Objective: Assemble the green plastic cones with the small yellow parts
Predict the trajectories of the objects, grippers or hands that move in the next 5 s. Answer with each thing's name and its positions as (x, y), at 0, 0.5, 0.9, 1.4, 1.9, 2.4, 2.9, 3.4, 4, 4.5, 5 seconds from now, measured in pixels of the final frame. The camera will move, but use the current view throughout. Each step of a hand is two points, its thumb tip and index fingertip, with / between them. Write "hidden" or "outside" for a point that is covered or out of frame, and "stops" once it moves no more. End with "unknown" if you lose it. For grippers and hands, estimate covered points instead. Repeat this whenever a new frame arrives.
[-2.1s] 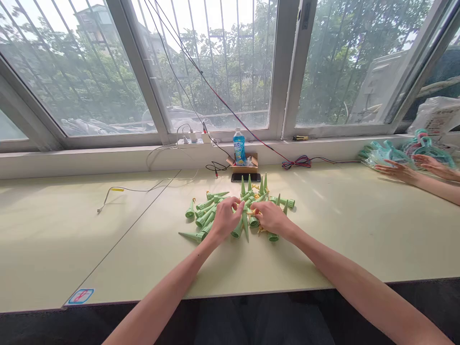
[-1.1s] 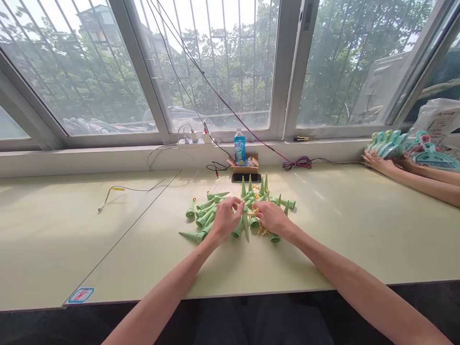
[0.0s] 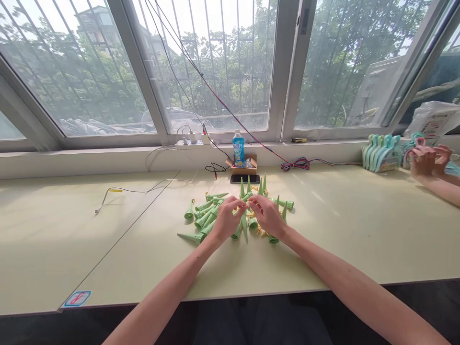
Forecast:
green plastic cone: (244, 224) (245, 226) (245, 224) (243, 216) (242, 214) (242, 213) (242, 213) (241, 206) stops
left hand: (246, 206)/(248, 210) (246, 210)/(245, 210) (244, 208)/(245, 210) (242, 201)/(243, 203) (242, 199)/(242, 201) (243, 198)/(243, 200) (243, 199)/(243, 197) (250, 208)/(249, 197) stops
right hand: (252, 203)/(248, 204) (253, 202)/(250, 205) (253, 201)/(251, 204) (254, 198)/(252, 201) (254, 198)/(252, 202) (252, 201)/(250, 204) (250, 204)/(247, 204) (250, 203)/(248, 205) (250, 202)/(255, 213) (251, 202)/(254, 212) (248, 205)/(250, 210)

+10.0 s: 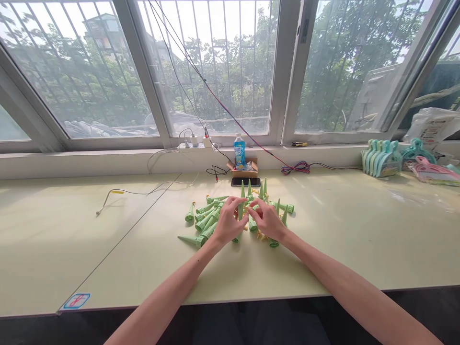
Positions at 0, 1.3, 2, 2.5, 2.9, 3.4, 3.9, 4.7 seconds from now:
right hand: (249, 210)/(250, 210) (251, 210)/(252, 214) (249, 209)/(250, 211) (250, 208)/(251, 213) (251, 208)/(253, 215) (251, 207)/(253, 214) (252, 207)/(254, 215) (252, 205)/(258, 215)

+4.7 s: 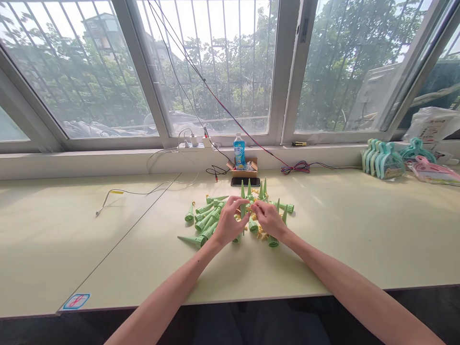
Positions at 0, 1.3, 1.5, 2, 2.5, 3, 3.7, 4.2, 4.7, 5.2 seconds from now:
left hand: (249, 212)/(251, 204) (251, 211)/(252, 205) (251, 211)/(252, 206) (253, 212)/(254, 208) (252, 215)/(255, 212) (251, 217)/(254, 214) (252, 213)/(251, 206) stops

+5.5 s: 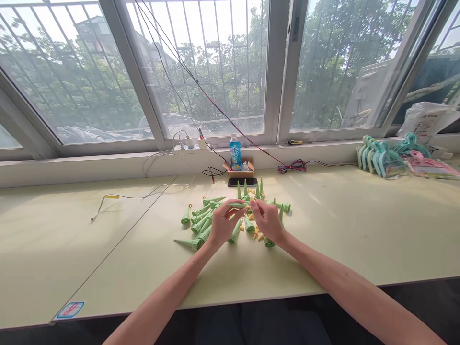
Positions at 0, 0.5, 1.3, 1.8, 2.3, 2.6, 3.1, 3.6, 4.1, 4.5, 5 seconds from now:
green plastic cone: (238, 205) (243, 204) (244, 202) (242, 202) (231, 194) (230, 198) (231, 197) (231, 194) (230, 190) stops
left hand: (246, 211)/(245, 205) (244, 210)/(247, 204) (241, 207)/(243, 203) (235, 208)/(241, 206) (248, 224)/(257, 223) (249, 226)/(258, 225) (249, 226)/(258, 226) (248, 234)/(251, 238) (246, 236)/(244, 240) (247, 236)/(248, 240) (248, 237)/(249, 241)
right hand: (252, 202)/(261, 216) (247, 205)/(250, 204) (248, 207)/(254, 215) (247, 195)/(248, 198) (232, 184)/(234, 190) (230, 186)/(232, 192) (231, 186)/(233, 189) (209, 198)/(210, 197) (201, 208)/(201, 205) (205, 208)/(202, 206) (212, 205)/(199, 208)

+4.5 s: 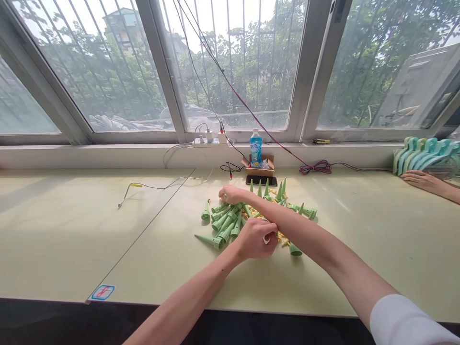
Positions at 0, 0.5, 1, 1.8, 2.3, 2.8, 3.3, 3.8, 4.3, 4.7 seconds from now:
green plastic cone: (226, 198) (225, 201) (237, 204) (266, 212) (266, 201) (256, 195) (258, 196) (257, 196) stops
small yellow plastic part: hidden hidden hidden hidden hidden hidden hidden (260, 223) (261, 212) (267, 201)
left hand: (270, 238)/(271, 242) (271, 239)/(273, 243) (269, 231)/(273, 236) (262, 207)/(266, 202) (267, 209)/(265, 194) (260, 202)/(255, 190) (264, 205)/(258, 192) (262, 204)/(256, 191) (261, 203)/(255, 191) (260, 201)/(254, 191)
right hand: (223, 202)/(219, 200) (230, 200)/(217, 202) (226, 193)/(219, 195) (272, 205)/(265, 200) (274, 199)/(271, 193) (264, 224)/(265, 226) (263, 229)/(266, 231) (261, 225)/(263, 228) (262, 214)/(265, 221) (270, 201)/(270, 207)

